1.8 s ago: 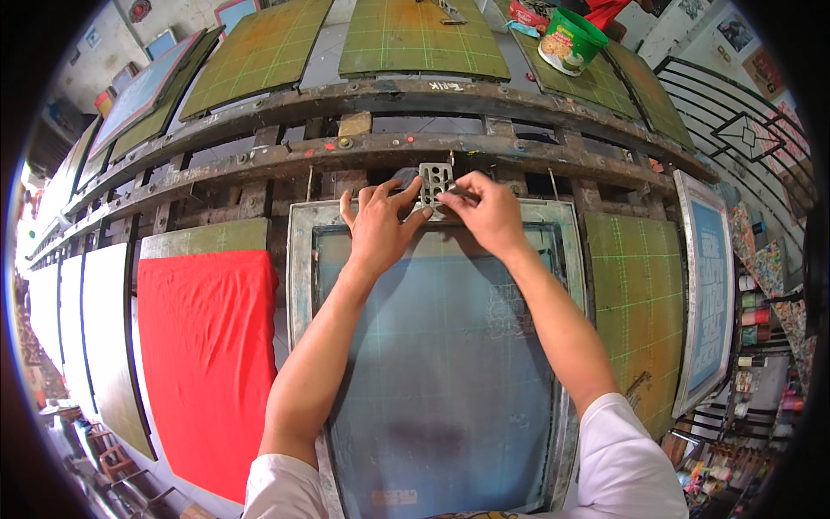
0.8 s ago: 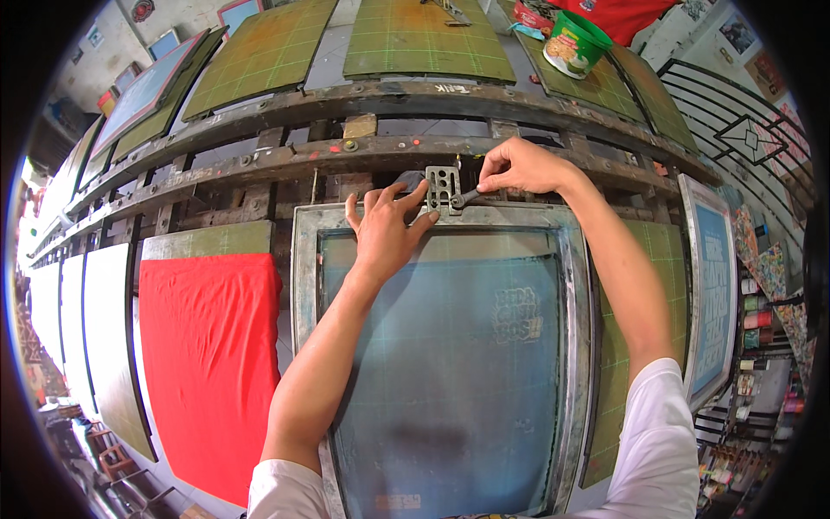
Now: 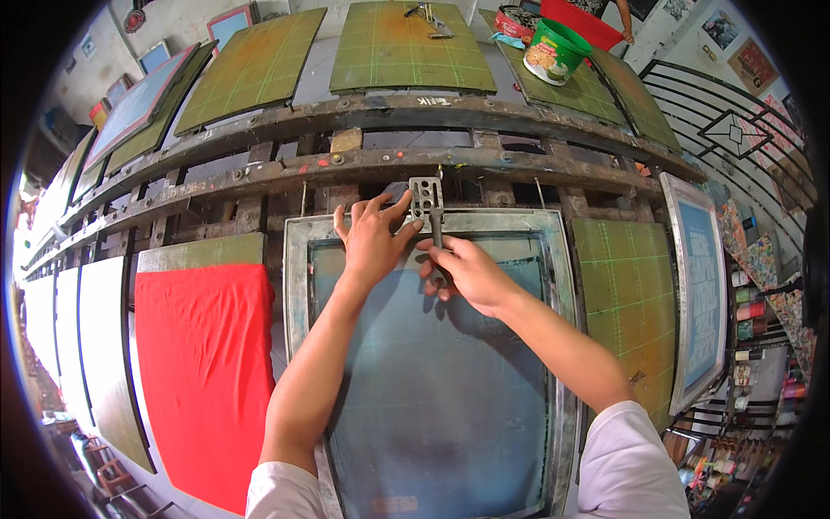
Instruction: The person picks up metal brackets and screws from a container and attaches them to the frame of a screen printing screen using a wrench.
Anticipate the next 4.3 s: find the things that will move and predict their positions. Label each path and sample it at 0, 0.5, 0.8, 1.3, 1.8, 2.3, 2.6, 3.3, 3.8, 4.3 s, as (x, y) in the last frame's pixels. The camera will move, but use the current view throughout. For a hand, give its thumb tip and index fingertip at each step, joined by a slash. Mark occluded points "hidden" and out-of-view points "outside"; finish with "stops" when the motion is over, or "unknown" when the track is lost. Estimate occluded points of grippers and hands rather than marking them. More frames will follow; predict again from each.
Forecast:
small metal wrench: (437, 239) (472, 209) (465, 199) (452, 189) (460, 230) (430, 243) (422, 245) (455, 213) (453, 199) (423, 243)
left hand: (418, 225)/(406, 193) (420, 226)/(408, 197) (419, 227)/(407, 196) (419, 227)/(407, 196) (418, 226)/(407, 197) (415, 227)/(404, 197) (411, 227)/(400, 197) (420, 230)/(406, 203) (422, 230)/(408, 200) (386, 207)/(385, 182)
right hand: (437, 241)/(423, 251) (483, 210)/(481, 216) (474, 194)/(476, 190) (453, 179)/(458, 159) (465, 234)/(480, 253) (423, 239)/(419, 269) (420, 240)/(411, 259) (469, 211)/(467, 217) (466, 193)/(477, 195) (420, 250)/(420, 277)

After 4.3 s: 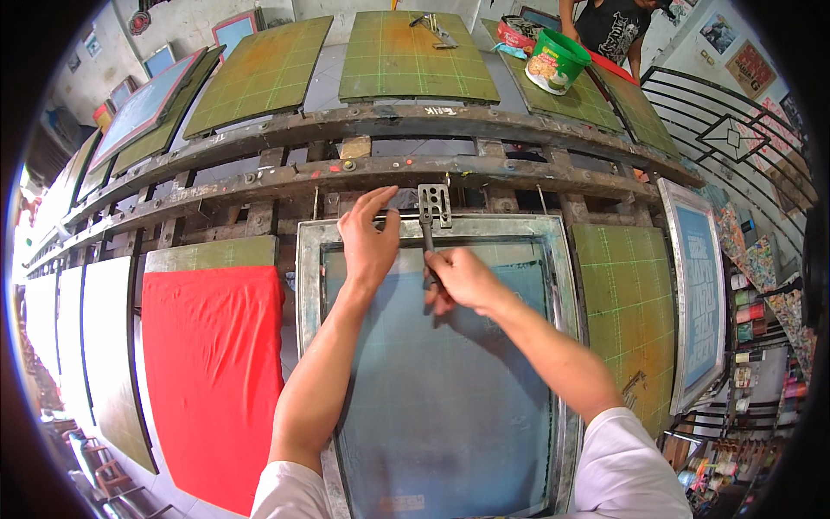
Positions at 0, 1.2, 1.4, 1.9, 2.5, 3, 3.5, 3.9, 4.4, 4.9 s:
small metal wrench: (429, 248) (452, 239) (454, 236) (445, 240) (398, 213) (389, 226) (443, 242) (449, 238) (456, 218) (440, 241)
left hand: (394, 213)/(393, 189) (432, 240)/(423, 213) (431, 241)/(418, 211) (411, 229)/(404, 189) (290, 191)/(285, 180) (311, 186)/(306, 175) (410, 229)/(410, 213) (418, 247)/(408, 210) stops
right hand: (427, 254)/(427, 280) (466, 244)/(454, 254) (468, 241)/(456, 253) (449, 243)/(436, 263) (392, 201)/(364, 197) (404, 208)/(380, 215) (450, 250)/(447, 269) (456, 241)/(458, 263) (460, 213)/(478, 226) (440, 241)/(451, 278)

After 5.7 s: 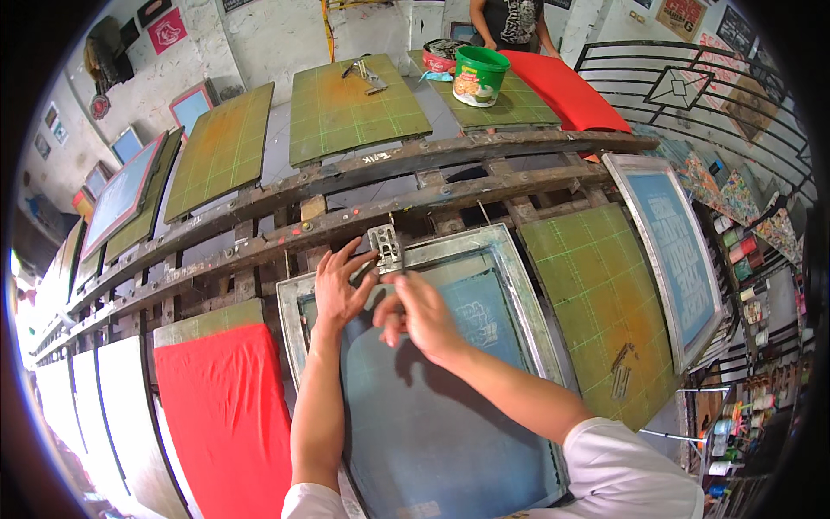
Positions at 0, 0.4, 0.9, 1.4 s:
small metal wrench: (401, 270) (587, 290) (598, 304) (598, 304)
left hand: (375, 274)/(372, 249) (394, 278)/(377, 251) (385, 310)/(363, 273) (350, 486)/(326, 470)
right hand: (407, 274)/(388, 287) (582, 297)/(586, 294) (545, 327)/(560, 306) (536, 377)/(553, 345)

